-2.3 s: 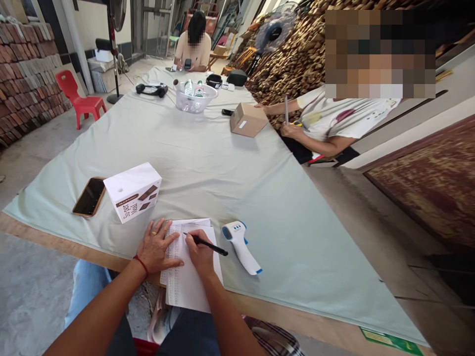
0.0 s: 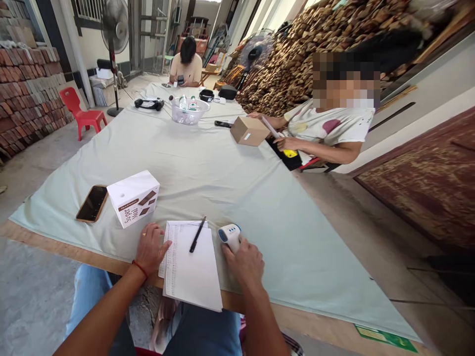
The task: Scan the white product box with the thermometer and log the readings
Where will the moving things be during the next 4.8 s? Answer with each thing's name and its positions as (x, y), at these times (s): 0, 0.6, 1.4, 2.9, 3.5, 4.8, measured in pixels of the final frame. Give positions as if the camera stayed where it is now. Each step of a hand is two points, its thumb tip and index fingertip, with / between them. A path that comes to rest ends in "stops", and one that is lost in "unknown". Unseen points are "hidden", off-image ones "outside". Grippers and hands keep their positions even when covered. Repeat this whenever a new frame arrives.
white Super Meal product box: (134, 198) (138, 199) (149, 210) (143, 202) (136, 196) (136, 196)
white and blue infrared thermometer: (234, 242) (209, 243) (158, 220) (173, 228) (233, 243) (242, 250)
black pen: (197, 234) (197, 234) (197, 234) (197, 234) (197, 234) (208, 240)
left hand: (168, 240)/(164, 235) (133, 214)/(124, 203) (136, 221)/(133, 210) (137, 220)/(118, 205) (141, 227)/(133, 232) (182, 254)/(180, 237)
right hand: (226, 243)/(236, 235) (200, 244)/(198, 243) (153, 223)/(153, 236) (167, 229)/(166, 242) (229, 247)/(235, 237) (189, 234)/(190, 235)

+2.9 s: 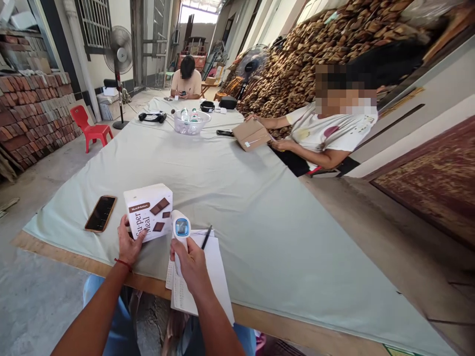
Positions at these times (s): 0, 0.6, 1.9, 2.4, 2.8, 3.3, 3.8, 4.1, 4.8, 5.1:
white and blue infrared thermometer: (180, 237) (243, 253) (252, 261) stops
black pen: (206, 238) (206, 238) (214, 249) (207, 247) stops
left hand: (144, 229)/(125, 215) (148, 236)/(140, 242) (190, 265)/(188, 246) (190, 265)/(187, 246) unknown
right hand: (173, 238)/(173, 251) (238, 258)/(244, 247) (196, 244)/(197, 244) stops

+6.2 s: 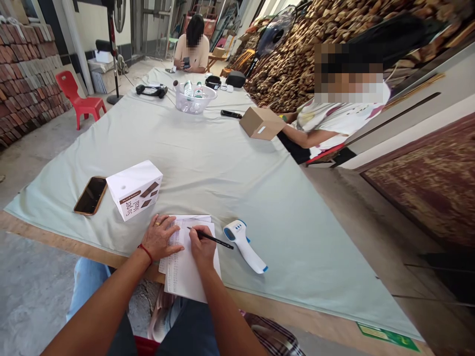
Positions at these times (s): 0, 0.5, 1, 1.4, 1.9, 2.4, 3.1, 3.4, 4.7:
white Super Meal product box: (135, 190) (135, 190) (134, 188) (150, 203) (149, 203) (150, 203) (150, 203) (133, 189) (130, 186)
white and blue infrared thermometer: (245, 245) (245, 245) (237, 238) (179, 227) (162, 211) (163, 212) (167, 217) (200, 231) (230, 233)
black pen: (211, 237) (201, 238) stops
left hand: (183, 250)/(180, 231) (179, 241)/(177, 233) (135, 211)/(116, 197) (132, 213)/(136, 209) (133, 214)/(136, 207) (133, 214)/(135, 206) (139, 217)/(131, 203) (132, 210)/(113, 197) (176, 235)/(176, 221)
right hand: (194, 229)/(193, 231) (213, 229)/(201, 217) (234, 241)/(237, 234) (171, 227)/(169, 233) (155, 214)/(154, 218) (155, 215)/(156, 221) (159, 218)/(159, 224) (188, 230)/(187, 233) (226, 238)/(232, 235)

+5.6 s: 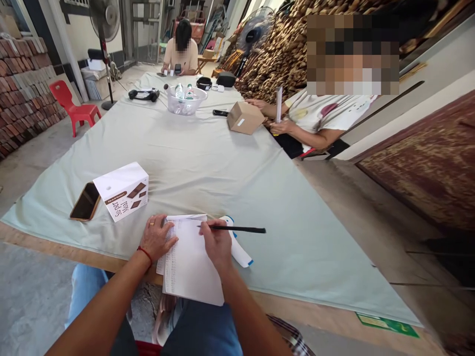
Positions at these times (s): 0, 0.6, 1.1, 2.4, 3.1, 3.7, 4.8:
black pen: (232, 228) (204, 238) (201, 238) (202, 238) (201, 238) (203, 239) (196, 239)
right hand: (204, 222)/(206, 225) (184, 232)/(185, 233) (183, 232)/(183, 233) (183, 233)/(183, 234) (184, 233)/(184, 234) (186, 233)/(185, 233) (206, 232)/(193, 219)

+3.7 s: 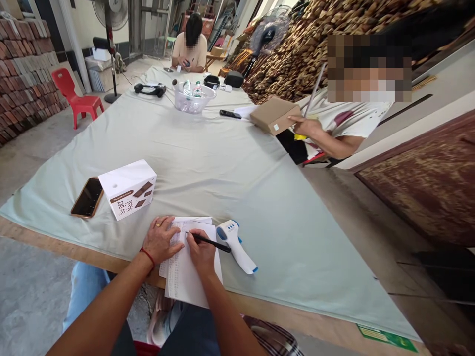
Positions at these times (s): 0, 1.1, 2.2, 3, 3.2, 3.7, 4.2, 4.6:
white Super Meal product box: (128, 188) (128, 188) (145, 204) (146, 203) (146, 203) (146, 203) (135, 194) (125, 186)
white and blue infrared thermometer: (237, 246) (237, 246) (171, 234) (158, 239) (158, 239) (159, 240) (234, 260) (265, 273)
left hand: (181, 245)/(179, 233) (174, 236)/(174, 231) (132, 215)/(133, 207) (133, 215)/(134, 208) (133, 215)/(134, 208) (136, 218)/(132, 207) unknown
right hand: (190, 234)/(189, 234) (211, 234)/(197, 220) (166, 234)/(165, 246) (151, 237)/(151, 248) (151, 238)/(151, 248) (152, 240)/(153, 249) (227, 260)/(221, 267) (257, 271)/(246, 269)

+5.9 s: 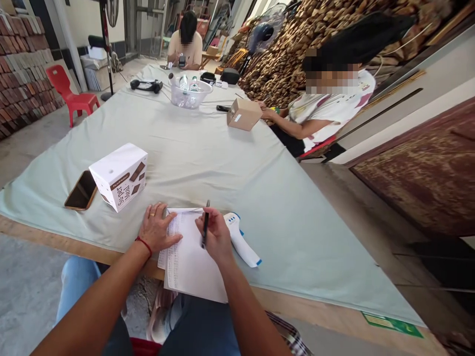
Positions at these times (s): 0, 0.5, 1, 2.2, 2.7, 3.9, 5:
black pen: (206, 223) (214, 235) (215, 231) stops
right hand: (202, 218)/(200, 210) (196, 224)/(195, 221) (192, 225)/(192, 224) stops

